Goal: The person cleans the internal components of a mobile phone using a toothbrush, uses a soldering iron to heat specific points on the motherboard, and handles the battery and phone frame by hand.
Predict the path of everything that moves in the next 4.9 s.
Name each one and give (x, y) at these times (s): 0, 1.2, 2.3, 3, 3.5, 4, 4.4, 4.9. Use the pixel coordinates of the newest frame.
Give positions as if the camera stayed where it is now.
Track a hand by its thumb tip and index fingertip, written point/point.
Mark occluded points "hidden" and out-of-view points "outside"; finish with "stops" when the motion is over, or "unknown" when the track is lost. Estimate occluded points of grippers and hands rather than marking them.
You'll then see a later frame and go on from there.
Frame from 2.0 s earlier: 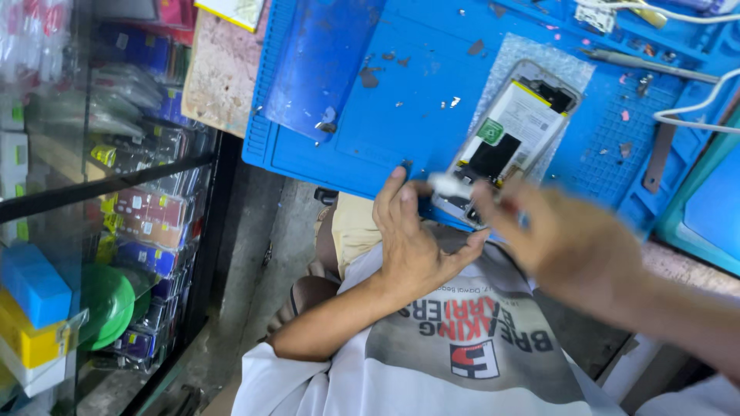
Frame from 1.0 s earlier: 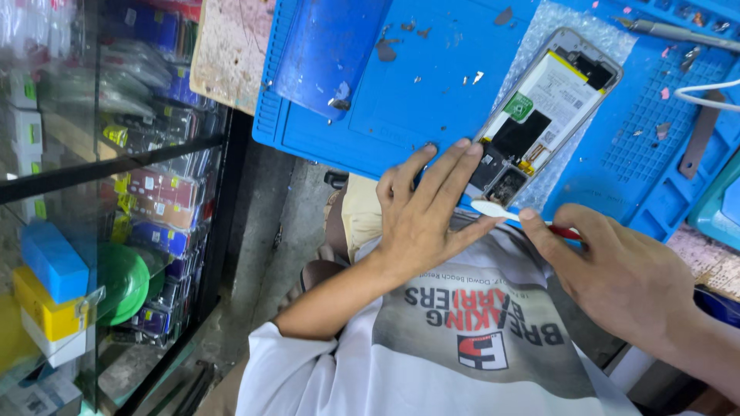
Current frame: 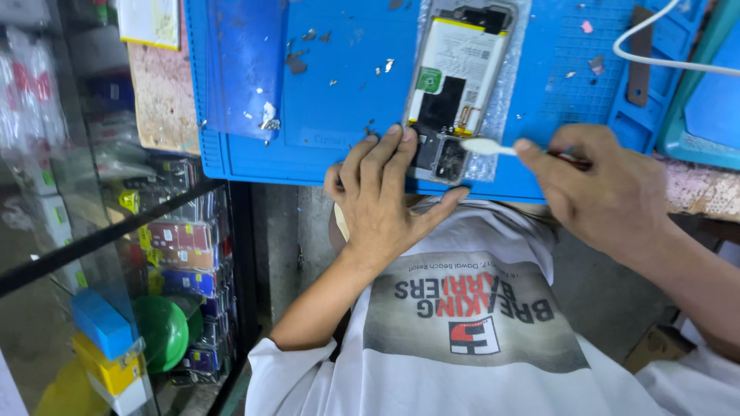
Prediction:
red and white toothbrush: (546, 155) (521, 169) outside stops
opened phone with exposed battery: (458, 92) (456, 95) (453, 115) stops
left hand: (465, 193)/(407, 133) (454, 190)/(396, 129) (445, 193)/(394, 141) (382, 137)/(378, 108) (402, 225)/(404, 194) (394, 205)/(378, 179) (386, 209)/(372, 185) (382, 209)/(372, 186)
right hand: (523, 185)/(528, 176) (546, 151)/(526, 134) (611, 78)/(619, 19) (585, 187)/(597, 182) (503, 222)/(508, 208) (503, 192)/(518, 169) (506, 185)/(513, 162) (512, 187)/(519, 164)

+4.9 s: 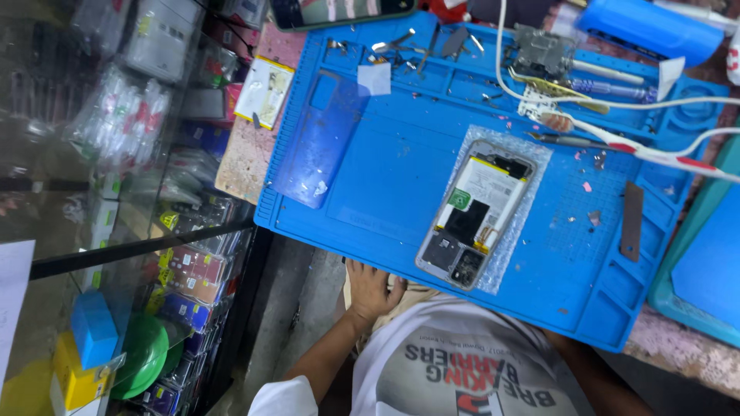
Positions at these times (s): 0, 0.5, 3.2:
blue corded tool with metal rod tip: (650, 28) (650, 28) (706, 72)
left hand: (401, 275)/(398, 251) (403, 273)/(392, 246) (330, 101)/(305, 70)
right hand: (522, 285)/(532, 265) (524, 288)/(534, 269) (681, 73)/(715, 57)

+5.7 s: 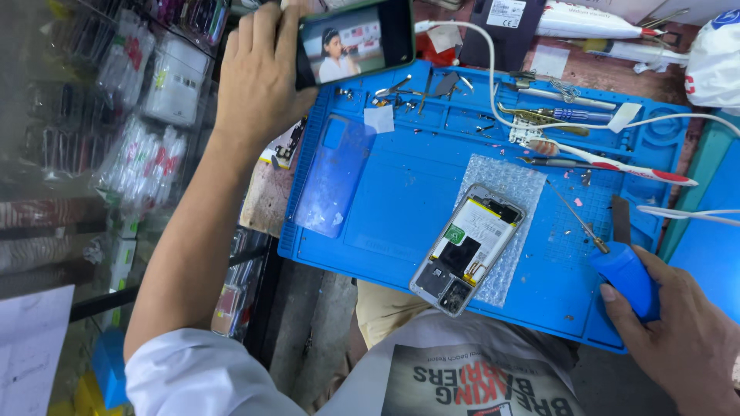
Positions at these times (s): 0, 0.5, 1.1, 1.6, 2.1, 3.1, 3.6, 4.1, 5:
opened phone with exposed battery: (467, 250) (467, 250) (467, 250) (468, 229) (463, 225) stops
blue corded tool with metal rod tip: (622, 275) (619, 269) (611, 272) (619, 278) (593, 265) (576, 247) (580, 248) (574, 245) (566, 241)
right hand: (605, 289)/(643, 257) (601, 283)/(644, 260) (597, 287)/(621, 248) (602, 292)/(629, 255) (583, 281)/(604, 239) (565, 265)/(580, 222) (567, 266)/(584, 224) (562, 264)/(574, 222) (554, 262)/(575, 217)

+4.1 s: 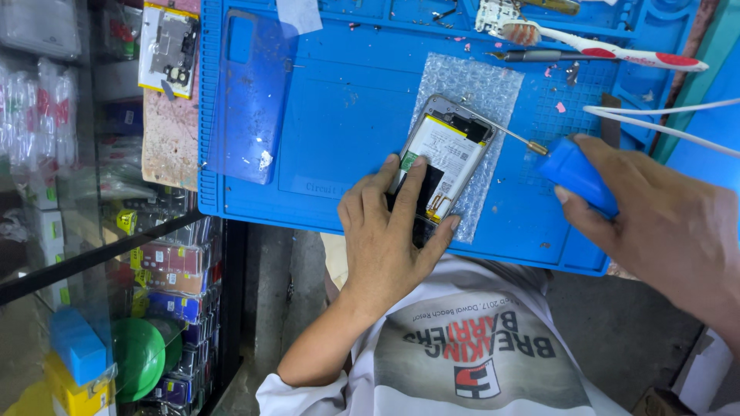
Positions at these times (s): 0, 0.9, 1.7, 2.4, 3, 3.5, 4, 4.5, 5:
opened phone with exposed battery: (441, 166) (436, 168) (438, 165) (418, 187) (420, 184) (405, 180) (405, 187) stops
blue corded tool with metal rod tip: (576, 173) (565, 169) (572, 164) (608, 208) (622, 195) (613, 197) (618, 207) (621, 202) (623, 195)
left hand: (453, 221)/(417, 161) (452, 220)/(416, 160) (447, 222)/(419, 161) (400, 239)/(422, 182) (396, 230)/(431, 185) (409, 245)/(422, 181) (455, 238)/(445, 198) stops
right hand: (561, 197)/(576, 145) (551, 196)/(576, 137) (562, 190)/(584, 127) (592, 226)/(610, 170) (611, 218)/(618, 157) (602, 219)/(608, 160) (609, 231)/(608, 168) (609, 226)/(608, 163) (613, 222)/(615, 158)

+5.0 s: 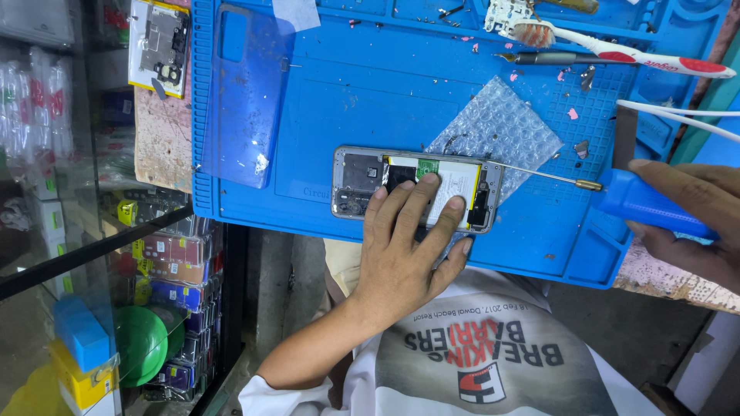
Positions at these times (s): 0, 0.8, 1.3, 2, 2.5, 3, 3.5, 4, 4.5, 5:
opened phone with exposed battery: (416, 190) (416, 189) (418, 187) (411, 150) (402, 147) stops
blue corded tool with metal rod tip: (645, 202) (629, 196) (648, 170) (536, 180) (530, 181) (563, 170) (566, 183) (550, 191) (584, 144) (541, 201)
left hand: (466, 243)/(457, 203) (466, 243)/(458, 202) (421, 238)/(397, 172) (384, 206)/(362, 162) (387, 207)/(362, 166) (390, 204)/(368, 170) (391, 204)/(371, 171) (390, 203)/(368, 167) stops
right hand: (632, 230)/(640, 163) (618, 223)/(615, 159) (620, 200)/(642, 141) (521, 199)/(539, 135) (516, 203)/(526, 136) (549, 195)/(563, 122) (555, 211)/(563, 135) (542, 210)/(544, 140) (567, 168)/(589, 88) (529, 224)/(534, 155)

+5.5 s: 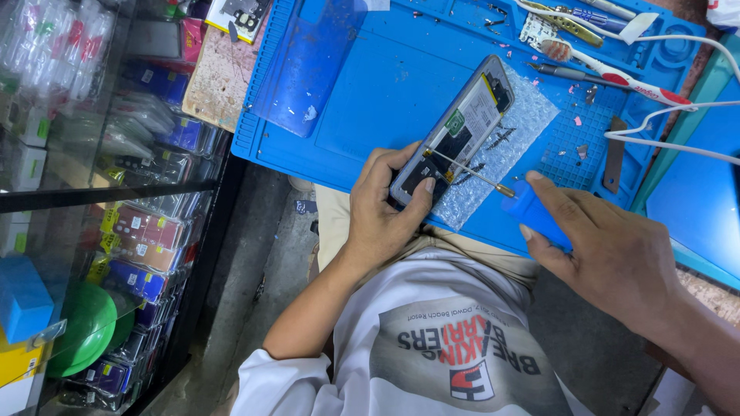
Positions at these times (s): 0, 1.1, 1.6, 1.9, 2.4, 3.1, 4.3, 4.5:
opened phone with exposed battery: (452, 134) (452, 134) (451, 130) (451, 133) (446, 133) (453, 129) (456, 155) (456, 155)
blue corded tool with metal rod tip: (536, 211) (577, 149) (566, 161) (537, 190) (512, 219) (516, 214) (380, 277) (373, 285)
left hand: (429, 182)/(418, 146) (432, 183)/(419, 147) (431, 178)/(419, 142) (431, 177)/(419, 141) (426, 177)/(415, 141) (430, 176)/(416, 139) (285, 210)/(298, 206) (270, 220)/(284, 217)
right hand: (527, 235)/(533, 176) (561, 167)/(587, 111) (551, 179)/(574, 121) (523, 208)/(539, 151) (502, 234)/(507, 181) (506, 233)/(515, 181) (378, 296)/(373, 246) (369, 307)/(368, 253)

